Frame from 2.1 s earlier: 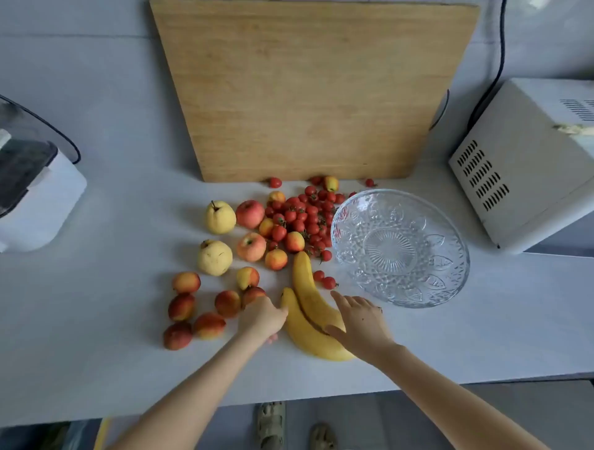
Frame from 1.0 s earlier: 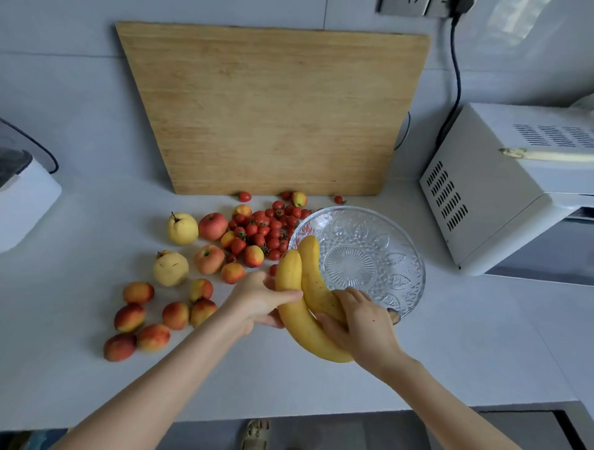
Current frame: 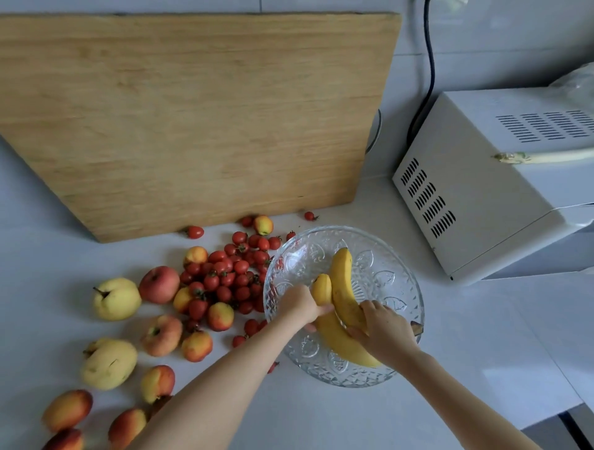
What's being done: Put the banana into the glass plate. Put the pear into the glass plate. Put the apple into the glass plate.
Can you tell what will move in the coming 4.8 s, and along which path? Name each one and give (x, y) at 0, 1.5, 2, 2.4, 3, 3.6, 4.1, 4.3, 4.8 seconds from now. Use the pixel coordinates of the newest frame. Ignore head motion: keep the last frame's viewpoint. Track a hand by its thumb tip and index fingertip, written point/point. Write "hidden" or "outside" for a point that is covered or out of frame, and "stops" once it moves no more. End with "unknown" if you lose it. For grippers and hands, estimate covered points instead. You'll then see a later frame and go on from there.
yellow pear with long stem: (116, 299) (33, 322) (278, 265) (328, 246) (317, 255) stops
speckled yellow pear: (109, 363) (110, 359) (365, 280) (372, 275) (364, 267) (369, 269) stops
pale red-yellow apple: (162, 335) (162, 335) (162, 335) (162, 335) (162, 335) (165, 327) (86, 311) (85, 304) (293, 294)
red apple: (159, 285) (159, 285) (159, 285) (159, 285) (159, 285) (159, 285) (155, 285) (155, 278) (391, 286)
left hand: (335, 302)/(312, 311) (30, 309)/(8, 305) (293, 273)/(277, 243) (332, 261)/(333, 232) (297, 251)/(299, 230) (180, 341)/(162, 311) (106, 310)/(76, 297) (102, 304)/(74, 288) (290, 316)/(289, 286)
right hand: (345, 320)/(360, 308) (125, 383)/(103, 342) (347, 301)/(373, 260) (368, 290)/(372, 250) (365, 267)/(365, 250) (209, 369)/(202, 346) (154, 304)/(144, 268) (157, 296)/(151, 267) (375, 291)/(396, 285)

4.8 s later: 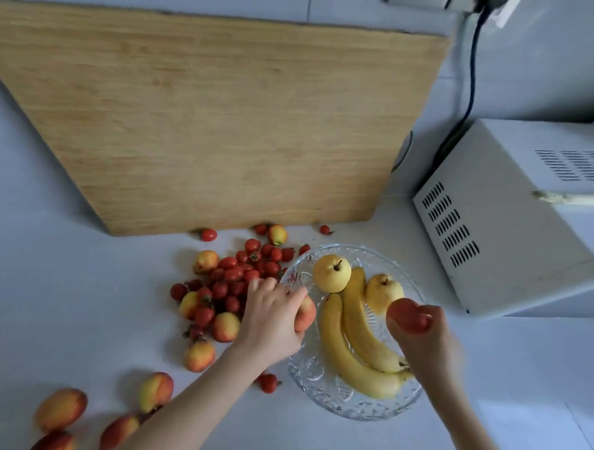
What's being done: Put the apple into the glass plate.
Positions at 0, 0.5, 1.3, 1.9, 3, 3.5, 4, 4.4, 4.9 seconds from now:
red apple: (407, 316) (392, 326) (400, 336) stops
small yellowish nectarine: (190, 304) (190, 304) (188, 304) (173, 304) (256, 342) (318, 362) stops
red-yellow nectarine: (226, 327) (226, 327) (217, 329) (191, 389) (313, 372) (370, 337) (339, 387) stops
orange nectarine: (199, 355) (199, 355) (199, 355) (194, 357) (329, 330) (370, 308) (375, 315) stops
red-orange nectarine: outside outside outside outside outside outside outside outside (144, 436)
left hand: (298, 337)/(299, 305) (307, 327)/(310, 297) (176, 325)/(181, 289) (184, 305)/(174, 288) (264, 365)/(266, 328) (319, 369)/(329, 334) (190, 360)/(192, 343) (92, 411)/(96, 394) outside/(128, 421)
right hand: (389, 320)/(411, 316) (384, 326)/(392, 322) (226, 331)/(222, 316) (178, 406)/(197, 368) (293, 395)/(312, 356) (353, 351)/(368, 329) (335, 424)/(332, 377) (167, 447)/(159, 388) (164, 446)/(147, 407)

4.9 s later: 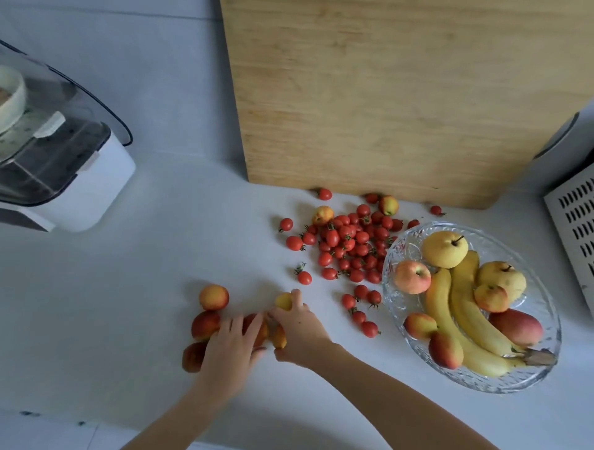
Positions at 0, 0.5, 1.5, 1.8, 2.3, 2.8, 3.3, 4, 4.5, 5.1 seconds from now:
yellow and pink nectarine: (284, 302) (445, 292) (464, 275) stops
red-yellow nectarine: (279, 336) (432, 324) (555, 296) (533, 300) stops
red-orange nectarine: (255, 328) (340, 289) (430, 300) stops
red-orange nectarine: (276, 332) (326, 307) (404, 262) (423, 251) (414, 248) stops
yellow-orange nectarine: (322, 216) (322, 216) (322, 216) (322, 216) (322, 216) (321, 211) (357, 202) (418, 187) (417, 268) (468, 342)
yellow and dark red nectarine: (389, 205) (389, 205) (389, 205) (389, 205) (389, 205) (389, 205) (389, 205) (400, 187) (402, 294) (402, 300)
left hand: (262, 363)/(257, 321) (357, 305)/(342, 271) (438, 210)/(419, 243) (430, 226)/(422, 247) (305, 236)/(309, 231) (266, 221)/(270, 214) (279, 205)/(283, 203) (288, 211)/(292, 210) (333, 240)/(339, 239) (390, 294)/(401, 273)
right hand: (282, 348)/(271, 315) (407, 335)/(421, 293) (545, 308)/(547, 281) (523, 302)/(522, 290) (416, 259)/(409, 246) (316, 215)/(321, 205) (399, 189)/(406, 191) (384, 191)/(399, 193) (396, 305)/(396, 273) (462, 343)/(450, 301)

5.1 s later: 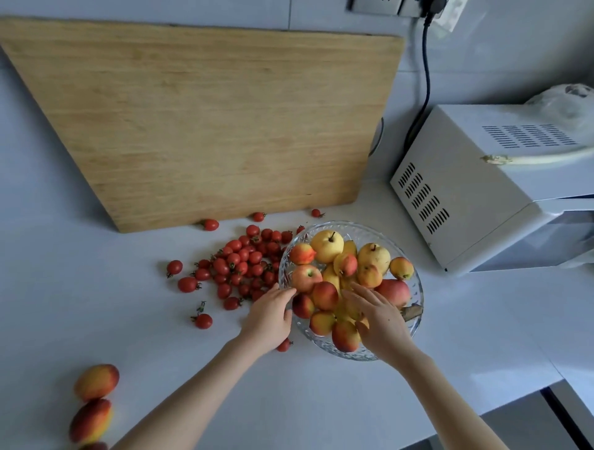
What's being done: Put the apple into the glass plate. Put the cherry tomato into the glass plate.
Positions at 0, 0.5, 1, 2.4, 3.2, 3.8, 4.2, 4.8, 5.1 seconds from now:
yellow-orange nectarine: (362, 322) (351, 302) stops
orange-red nectarine: (97, 381) (97, 381) (93, 379) (380, 295) stops
crimson and yellow nectarine: (90, 421) (95, 418) (100, 415) (346, 242) (381, 229) (357, 246) (359, 241) stops
dark red nectarine: (93, 446) (93, 446) (99, 443) hidden (355, 227) (346, 229) stops
handful of cherry tomatoes: hidden hidden hidden hidden hidden hidden (235, 266) (221, 270) (220, 269)
handful of cherry tomatoes: hidden hidden hidden hidden hidden hidden (270, 256) (252, 264) (250, 264)
left hand: (290, 304)/(296, 281) (138, 374)/(136, 364) (123, 418)/(91, 413) (360, 254)/(350, 229) (367, 235)/(362, 227) (298, 219)/(307, 219) (226, 253)/(218, 239) (235, 276)/(232, 255) (230, 275)/(223, 262)
right hand: (359, 324)/(340, 291) (216, 349)/(199, 331) (111, 380)/(71, 381) (370, 295)/(381, 280) (375, 230)/(386, 223) (359, 249)/(357, 230) (272, 273)/(268, 244) (248, 289)/(248, 266) (252, 290)/(248, 268)

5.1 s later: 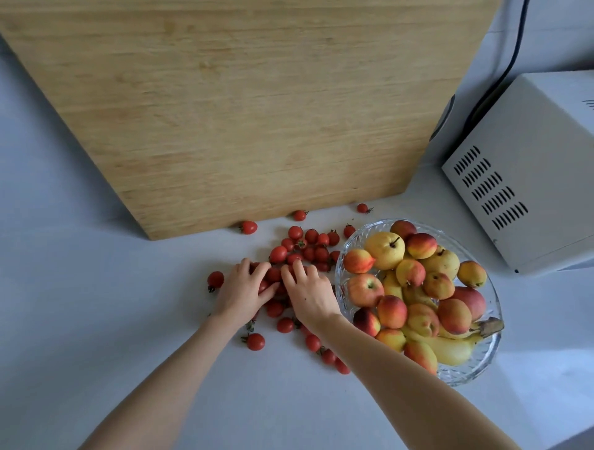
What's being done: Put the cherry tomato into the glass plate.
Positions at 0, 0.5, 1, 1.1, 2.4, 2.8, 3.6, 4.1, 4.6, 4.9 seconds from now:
handful of cherry tomatoes: (264, 281) (267, 260) (387, 284) (386, 284) (380, 279) stops
handful of cherry tomatoes: (295, 274) (322, 265) (414, 289) (413, 291) (414, 296) (414, 296) (414, 296) (414, 296) hidden hidden
handful of cherry tomatoes: hidden hidden (268, 308) (268, 308) (270, 327) (269, 328) (313, 255) (399, 252) (447, 281) (431, 284)
left hand: (275, 288)/(265, 273) (281, 259)/(273, 253) (402, 293)/(406, 272) (402, 297)/(406, 277) (281, 343)/(283, 319) (282, 342)/(274, 327) (305, 213)/(322, 234) (405, 213)/(411, 233) (459, 288)/(446, 269) (435, 292)/(425, 264)
right hand: (300, 303)/(293, 278) (317, 269)/(320, 250) (415, 294)/(409, 271) (416, 295)/(408, 273) (306, 365)/(308, 329) (303, 356)/(304, 340) (318, 368)/(316, 350) (447, 295)/(447, 284) (462, 280)/(448, 267) (468, 272)/(459, 267)

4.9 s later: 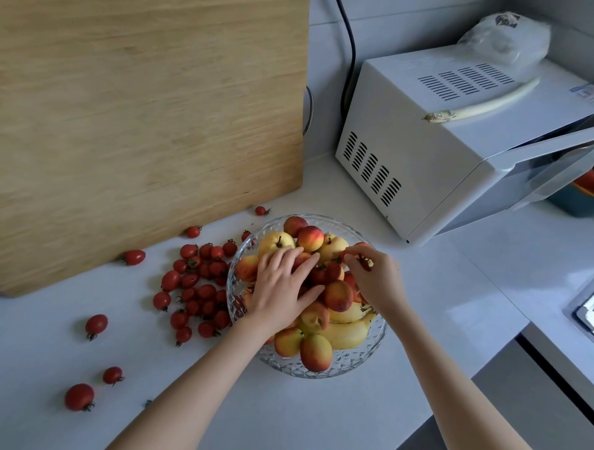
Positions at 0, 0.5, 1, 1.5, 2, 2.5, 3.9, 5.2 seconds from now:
red cherry tomato: (261, 211) (261, 211) (261, 211) (258, 208) (243, 231) (239, 211) hidden hidden
handful of cherry tomatoes: (320, 275) (294, 279) stops
left hand: (320, 282)/(313, 255) (269, 261)/(269, 242) (199, 271)/(202, 256) (231, 253)/(229, 231) (228, 251)/(233, 234) (212, 234)/(209, 224) (299, 340)/(278, 295) (182, 351)/(168, 314)
right hand: (349, 255)/(343, 252) (291, 244)/(294, 236) (295, 226)/(295, 232) (251, 209)/(251, 204) (246, 242)/(239, 236) (237, 226)/(229, 214) (335, 346)/(348, 304) (202, 334)/(187, 294)

